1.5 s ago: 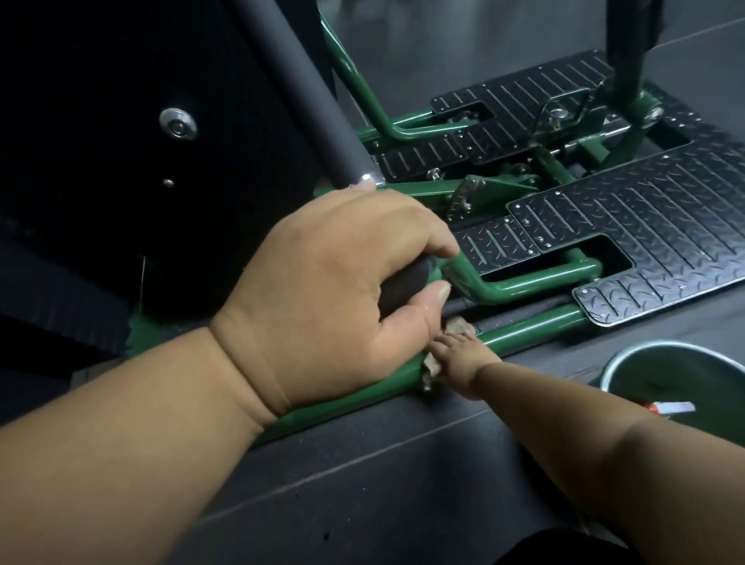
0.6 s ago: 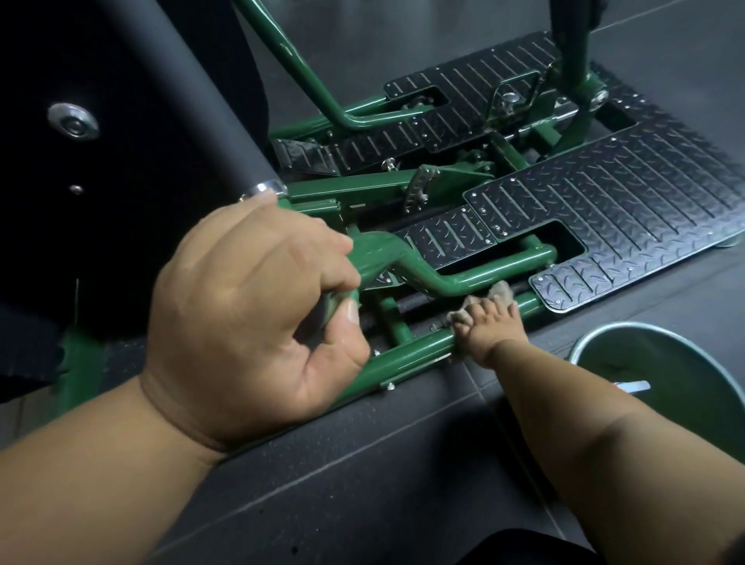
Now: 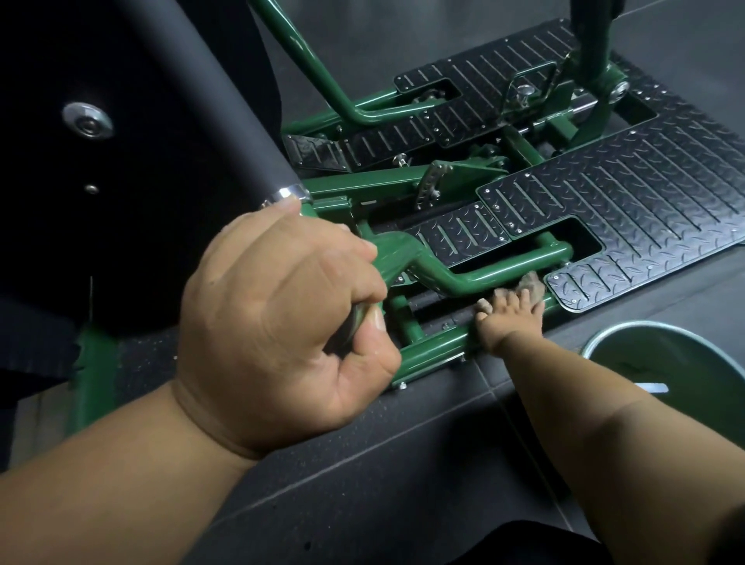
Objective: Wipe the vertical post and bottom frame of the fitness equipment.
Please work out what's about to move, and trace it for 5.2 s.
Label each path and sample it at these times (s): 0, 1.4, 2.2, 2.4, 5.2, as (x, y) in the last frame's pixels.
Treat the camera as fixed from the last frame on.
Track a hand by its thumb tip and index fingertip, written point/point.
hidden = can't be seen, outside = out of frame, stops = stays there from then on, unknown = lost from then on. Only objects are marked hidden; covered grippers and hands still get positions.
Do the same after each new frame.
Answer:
gray-beige cleaning cloth: (521, 291) (492, 322) (368, 221) (378, 210) (509, 253)
right hand: (484, 309)/(497, 297) (472, 310)/(481, 315) (378, 230)/(332, 231) (417, 222)/(383, 231) (493, 286)/(496, 261)

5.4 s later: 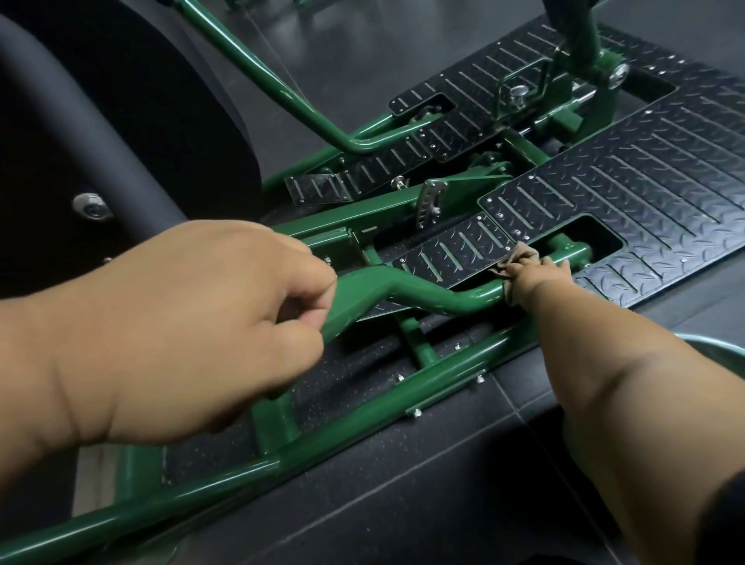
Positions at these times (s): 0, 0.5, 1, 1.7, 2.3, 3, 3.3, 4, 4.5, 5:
gray-beige cleaning cloth: (519, 261) (523, 255) (529, 253) (428, 293) (338, 279) (240, 210) (183, 217) (143, 190) (122, 188) (52, 99)
left hand: (316, 318)/(304, 319) (310, 303)/(299, 315) (316, 290)/(303, 305) (290, 296)/(280, 316) (197, 289)/(200, 307) (172, 314)/(157, 300) (171, 318)/(149, 309) (119, 291)/(144, 267) (133, 294)/(133, 283) (46, 255)/(51, 245)
right hand: (507, 297)/(508, 266) (513, 293)/(507, 264) (517, 289)/(511, 262) (429, 309)/(410, 271) (364, 289)/(310, 293) (230, 189)/(204, 190) (176, 231)/(168, 233) (147, 157)/(136, 196) (91, 204)/(147, 197) (40, 153)/(114, 136)

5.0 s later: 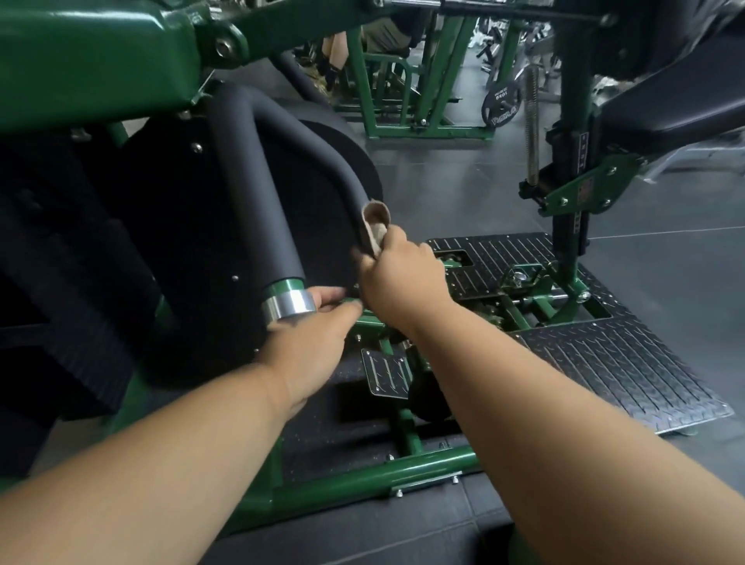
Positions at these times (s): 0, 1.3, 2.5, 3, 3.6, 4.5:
gray-beige cleaning cloth: (375, 227) (332, 179) (207, 127) (265, 223) (248, 229) (259, 245)
left hand: (359, 300)/(353, 294) (207, 174)/(274, 215) (201, 214)/(217, 223) (176, 217)/(211, 225) (197, 222)/(203, 251) (227, 274)/(247, 271)
right hand: (358, 247)/(383, 249) (330, 143)/(323, 150) (250, 103)/(226, 134) (316, 187)/(270, 209) (314, 203)/(257, 181) (284, 249)/(291, 194)

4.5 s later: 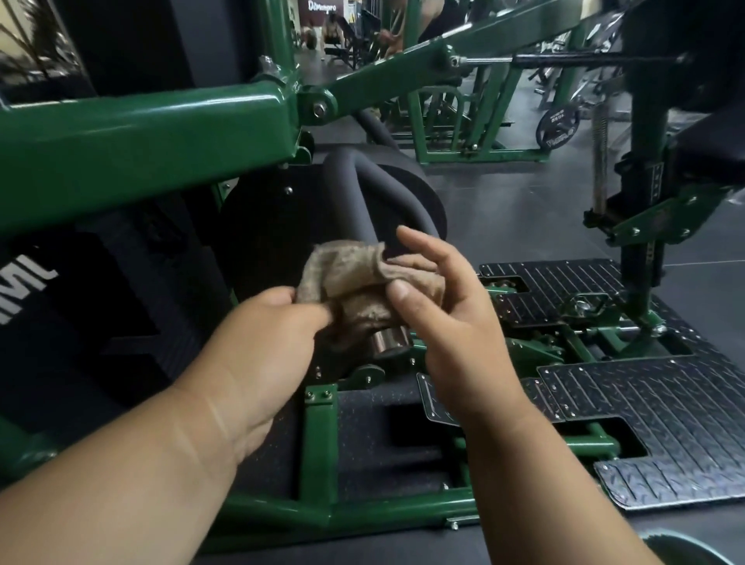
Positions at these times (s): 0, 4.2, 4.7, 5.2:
gray-beige cleaning cloth: (363, 285) (344, 292) (264, 109) (267, 103)
left hand: (335, 309)/(350, 306) (375, 279)/(367, 266) (266, 134)/(217, 80) (265, 88)/(236, 78)
right hand: (386, 290)/(393, 244) (375, 300)/(387, 258) (328, 260)/(337, 177) (327, 246)/(329, 170)

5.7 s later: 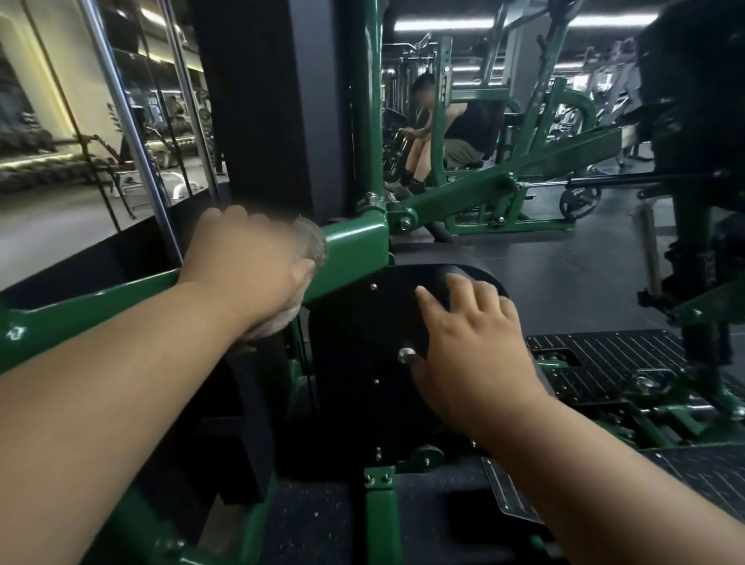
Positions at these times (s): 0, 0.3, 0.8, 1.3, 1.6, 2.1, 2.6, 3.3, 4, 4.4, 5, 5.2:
gray-beige cleaning cloth: (300, 268) (303, 275) (328, 270) (327, 266) (324, 234) (368, 208) (356, 204) (352, 199) (348, 142) (351, 173) (355, 138) (355, 46)
left hand: (313, 259)/(271, 248) (338, 235)/(291, 246) (356, 214)/(326, 238) (332, 228)/(324, 230) (278, 228)/(271, 260) (279, 237)/(251, 268) (279, 237)/(248, 267) (278, 239)/(246, 269) (281, 233)/(249, 269) stops
right hand: (404, 346)/(420, 276) (378, 251)/(371, 203) (372, 258)/(365, 222) (350, 234)/(361, 224) (321, 233)/(357, 218) (370, 216)/(373, 195) (351, 183)/(348, 183) (356, 199)/(349, 196) (363, 142)/(345, 142) (365, 165)/(347, 166) (375, 135)/(355, 134) (378, 60)/(351, 37)

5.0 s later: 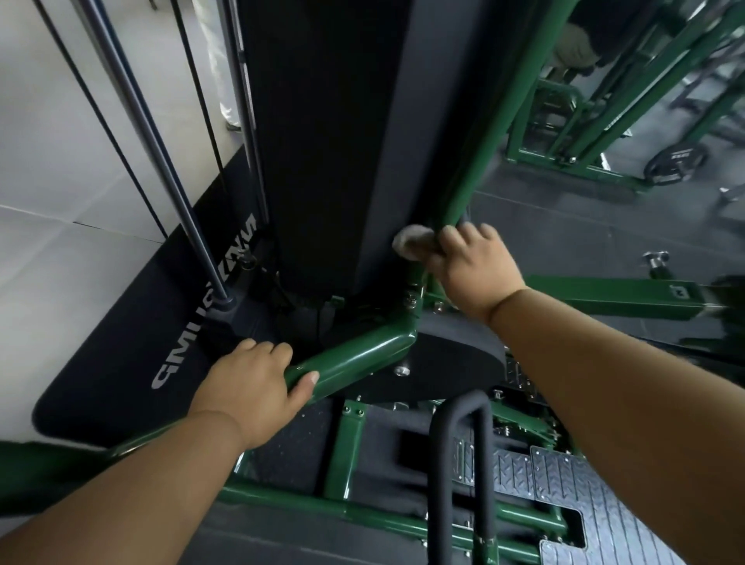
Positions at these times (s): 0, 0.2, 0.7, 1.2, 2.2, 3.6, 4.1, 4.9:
gray-beige cleaning cloth: (417, 243) (452, 165) (474, 104) outside hidden outside (497, 169) (467, 214)
left hand: (313, 370)/(283, 368) (313, 368)/(285, 366) (316, 366)/(291, 361) (368, 205)/(346, 179) unknown
right hand: (438, 250)/(418, 236) (473, 194)/(452, 156) (489, 135)/(473, 100) outside unknown

